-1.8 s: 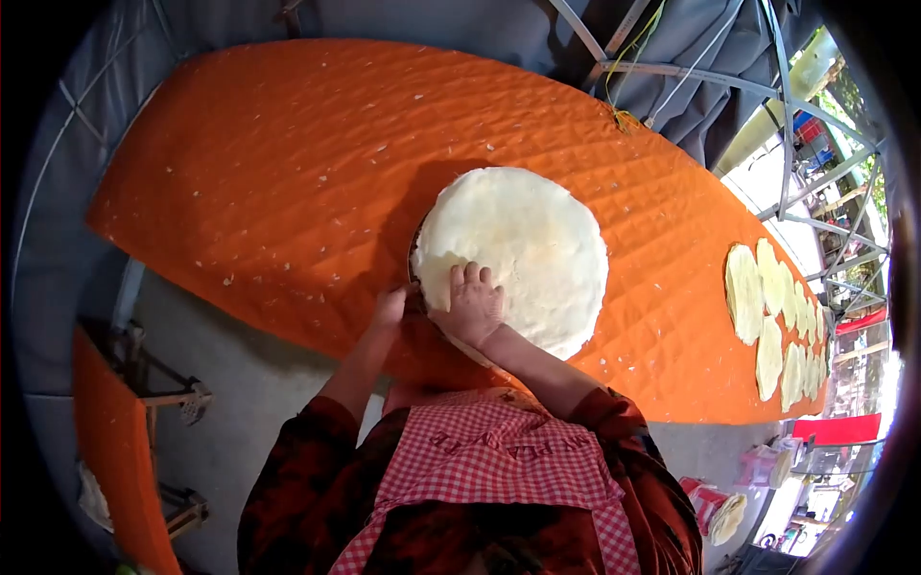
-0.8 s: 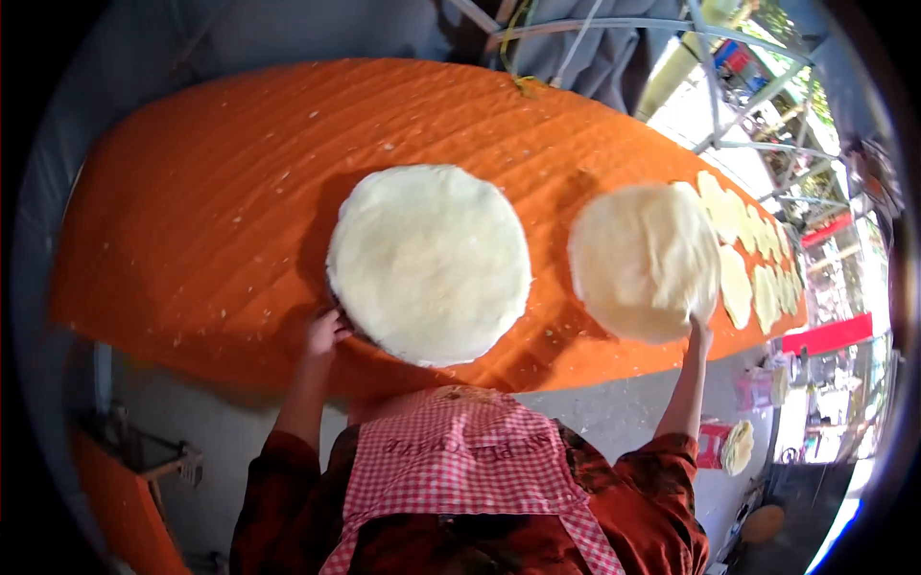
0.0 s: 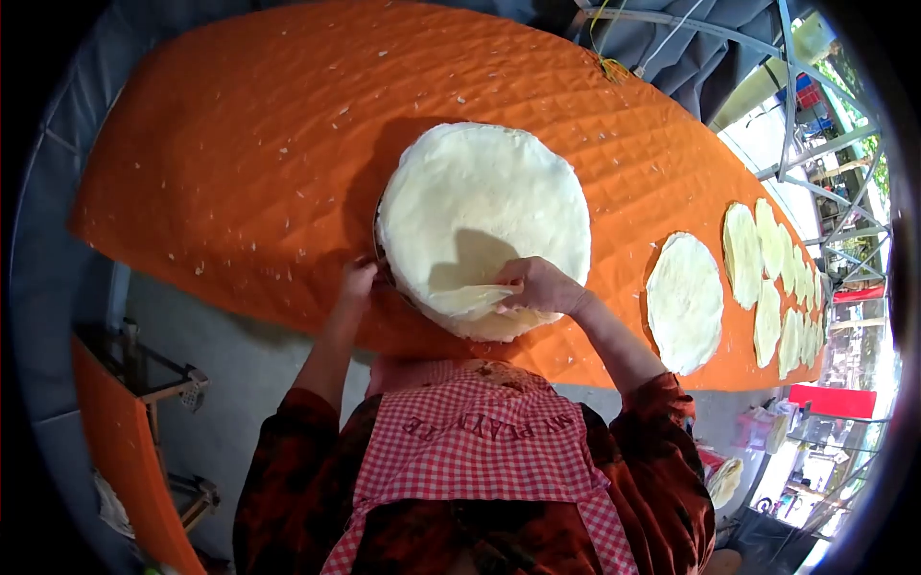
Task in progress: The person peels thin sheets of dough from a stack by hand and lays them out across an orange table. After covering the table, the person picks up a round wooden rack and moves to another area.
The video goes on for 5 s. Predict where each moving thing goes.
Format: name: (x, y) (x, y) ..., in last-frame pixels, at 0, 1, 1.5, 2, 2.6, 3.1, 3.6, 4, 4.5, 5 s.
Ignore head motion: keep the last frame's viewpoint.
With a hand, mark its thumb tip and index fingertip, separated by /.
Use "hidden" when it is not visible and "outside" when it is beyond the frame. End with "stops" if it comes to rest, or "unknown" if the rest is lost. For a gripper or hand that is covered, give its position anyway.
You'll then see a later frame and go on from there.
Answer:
stack of dough sheets on a round rack: (484, 230) (492, 228) (482, 229) (487, 229) (403, 216) (332, 220) (338, 227) (336, 220) (337, 218) (348, 219)
thin round dough sheet: (484, 226) (664, 150) stops
thin round dough sheet: hidden (479, 228) (482, 226) (492, 226) (409, 203) (341, 212) (462, 154) (555, 261) stops
left hand: (381, 258)/(384, 254) (388, 256)/(397, 255) (379, 263)/(378, 255) (375, 262)/(382, 260) (295, 198)/(298, 196) (247, 215)/(254, 216) (245, 211)/(248, 213) (246, 213)/(249, 214) (254, 218)/(256, 219) (251, 217)/(259, 214)
right hand: (504, 313)/(499, 287) (538, 264)/(548, 228) (458, 324)/(455, 274) (478, 318)/(482, 294) (343, 275)/(348, 260) (270, 279)/(278, 265) (500, 201)/(501, 202) (342, 304)/(361, 275) (266, 282)/(271, 260) (300, 219)/(306, 219)

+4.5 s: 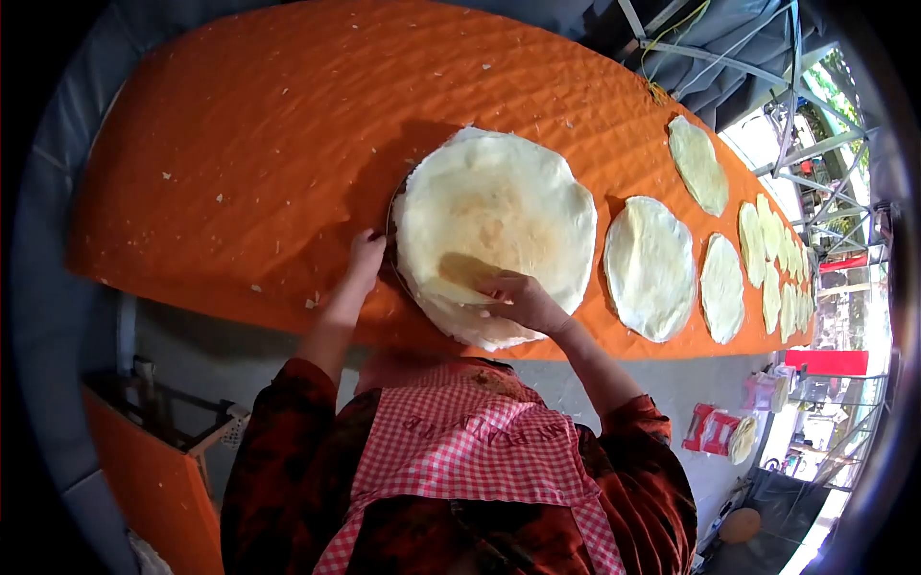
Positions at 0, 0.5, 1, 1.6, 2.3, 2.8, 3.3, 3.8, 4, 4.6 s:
stack of dough sheets on a round rack: (494, 237) (492, 237) (493, 237) (439, 231) (332, 243) (321, 230) (277, 221) (273, 214) (267, 212) (258, 210)
thin round dough sheet: (494, 230) (480, 238) (621, 109) stops
thin round dough sheet: hidden hidden hidden (451, 230) (342, 239) (330, 227) (389, 136) (488, 201) stops
left hand: (383, 237)/(384, 238) (381, 236)/(384, 233) (383, 236)/(385, 233) (330, 223)/(332, 224) (243, 257)/(248, 254) (229, 224)/(235, 221) (192, 208)/(198, 209) (189, 202)/(198, 202) (190, 208)/(193, 209) (190, 206)/(195, 209)
right hand: (485, 312)/(482, 289) (512, 244)/(509, 244) (698, 115)/(721, 107) (531, 319)/(544, 318) (279, 319)/(285, 300) (268, 297)/(267, 277) (450, 155)/(447, 144) (335, 258)/(339, 248) (203, 283)/(208, 250) (219, 252)/(221, 249)

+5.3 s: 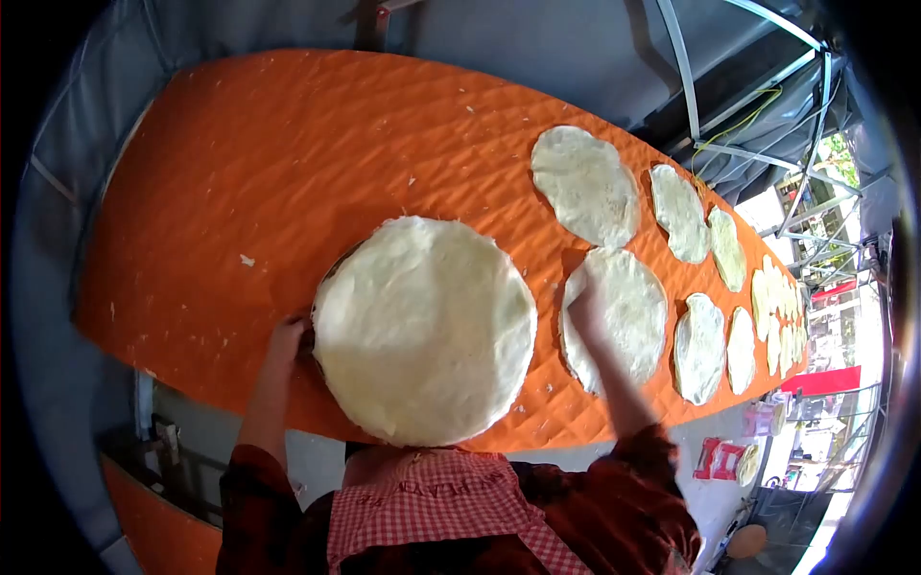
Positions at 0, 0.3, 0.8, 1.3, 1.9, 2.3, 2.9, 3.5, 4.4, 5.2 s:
stack of dough sheets on a round rack: (424, 331) (417, 334) (338, 337) (322, 330) (315, 332) (304, 339) (225, 358) (225, 331) (194, 344) (220, 334)
thin round dough sheet: (424, 328) (426, 325) (360, 320) (332, 322) (458, 125) stops
thin round dough sheet: hidden hidden hidden hidden (336, 328) (348, 322) (285, 329) (471, 309) (513, 340) (513, 340)
thin round dough sheet: hidden hidden hidden hidden hidden hidden hidden (264, 311) (244, 324) (241, 307)
left hand: (307, 318)/(313, 319) (309, 319)/(312, 320) (241, 325)/(243, 324) (224, 329)/(228, 329) (211, 335)/(216, 333) (216, 336)/(222, 335) (168, 350)/(172, 351) (152, 319)/(155, 321) (141, 326)/(143, 328) (149, 323)/(153, 325)
right hand: (568, 283)/(583, 258) (384, 435)/(389, 394) (309, 425)/(308, 409) (279, 405)/(282, 402) (504, 150)/(523, 116) (379, 410)/(385, 398) (181, 384)/(187, 371) (521, 397)/(521, 398) (181, 420)/(180, 396) (191, 274)/(192, 269)

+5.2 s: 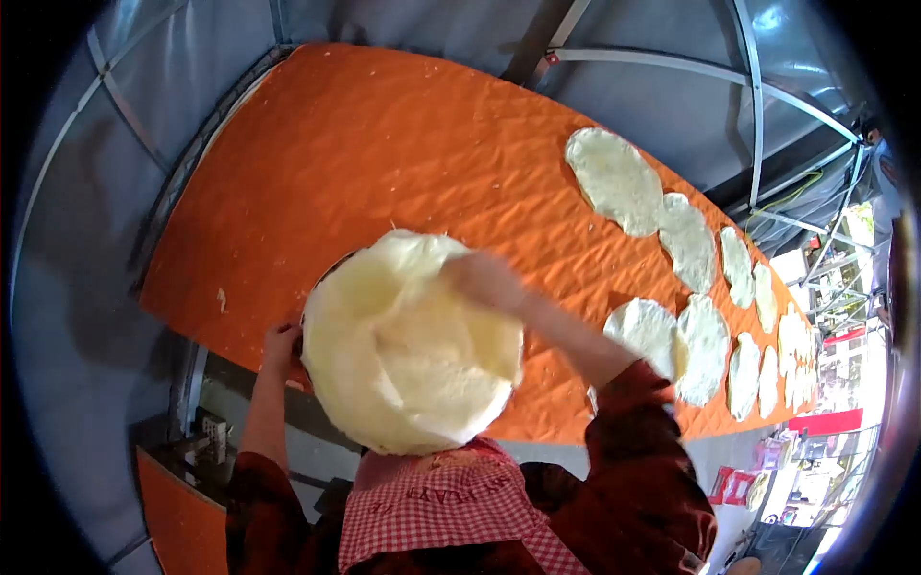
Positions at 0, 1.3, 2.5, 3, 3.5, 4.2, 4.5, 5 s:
stack of dough sheets on a round rack: (412, 345) (333, 341) (305, 343) (291, 329) (280, 312) (264, 299) (202, 290) (200, 302)
thin round dough sheet: (414, 316) (522, 157) stops
thin round dough sheet: hidden (339, 333) (521, 303) stops
thin round dough sheet: hidden hidden (351, 311) (340, 304) (312, 306) (403, 92) stops
thin round dough sheet: hidden hidden hidden hidden hidden (275, 303) (221, 289) (200, 299)
left hand: (301, 324)/(305, 327) (243, 333)/(246, 331) (226, 377)/(245, 370) (241, 400)/(258, 394) (224, 380)/(228, 362) (188, 367)/(217, 350) (138, 327)/(165, 319) (154, 344)/(168, 341)
right hand: (458, 284)/(448, 279) (311, 422)/(308, 397) (324, 439)/(314, 407) (281, 416)/(278, 390) (265, 340)/(267, 336) (369, 287)/(390, 273) (256, 326)/(274, 322) (153, 353)/(153, 314)

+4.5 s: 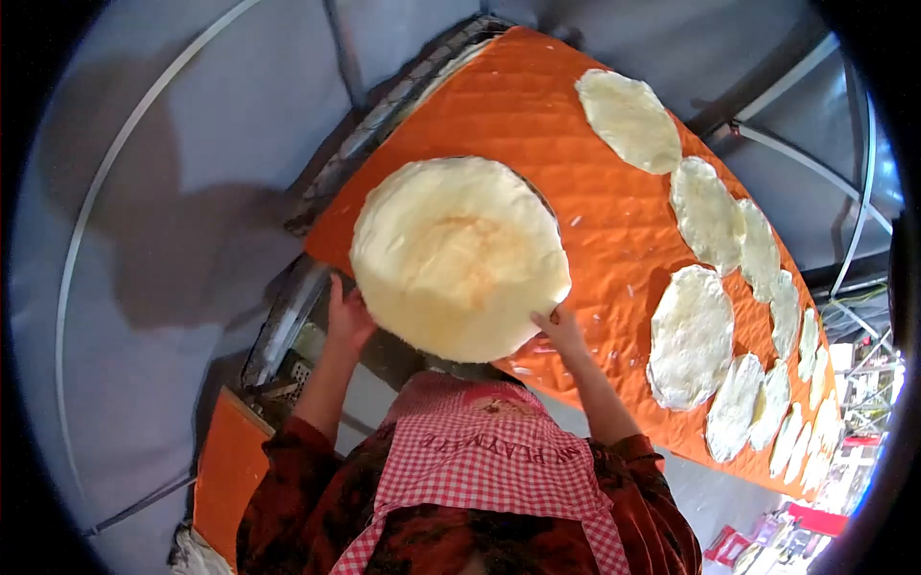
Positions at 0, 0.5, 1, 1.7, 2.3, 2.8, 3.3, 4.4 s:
stack of dough sheets on a round rack: (460, 259) (431, 266) (419, 268) (430, 267) (419, 267) (400, 261) (375, 265) (363, 263)
thin round dough sheet: (460, 259) (422, 265) (414, 266) (420, 266) (416, 249) (556, 314) stops
thin round dough sheet: hidden hidden hidden hidden hidden (403, 260) (374, 262) (494, 122)
left hand: (332, 275)/(377, 274) (325, 294)/(358, 296) (348, 311)/(362, 301) (350, 306)/(366, 302) (316, 274)/(334, 269) (312, 315)/(329, 306) (305, 323)/(316, 316) (304, 336)/(312, 332)
right hand: (533, 314)/(538, 312) (347, 310)/(363, 265) (350, 313)/(374, 263) (383, 299)/(390, 291) (529, 255)/(523, 244) (560, 343)/(570, 328) (355, 341)/(350, 309) (539, 102)/(544, 89)

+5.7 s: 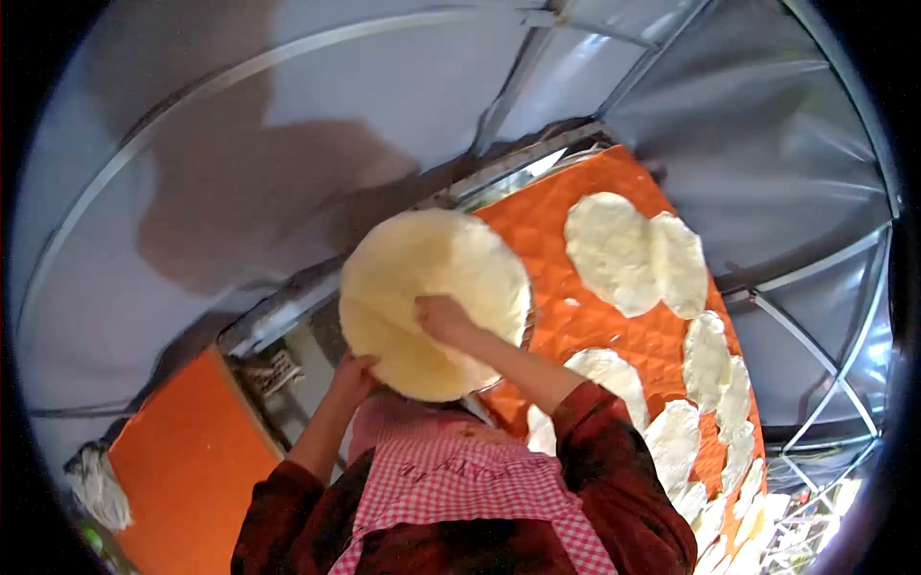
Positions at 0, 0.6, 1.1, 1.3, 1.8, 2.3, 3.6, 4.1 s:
stack of dough sheets on a round rack: (436, 305) (435, 304) (429, 305) (421, 306) (401, 319) (377, 328) outside outside
thin round dough sheet: (433, 303) (599, 204) (599, 204) (599, 204) (599, 204) (599, 204) hidden hidden
thin round dough sheet: hidden (432, 303) (422, 303) (417, 303) (424, 289) (519, 310) hidden hidden
thin round dough sheet: hidden hidden hidden hidden hidden (376, 326) outside outside
left hand: (377, 357)/(376, 340) (373, 367)/(379, 357) (374, 359)/(380, 345) (356, 355)/(363, 340) (333, 351)/(336, 343) (320, 374)/(332, 368) outside outside
right hand: (424, 317)/(420, 309) (525, 289)/(535, 260) (397, 365)/(400, 349) (374, 356)/(381, 350) (525, 276)/(515, 263) (502, 360)/(513, 340) outside outside

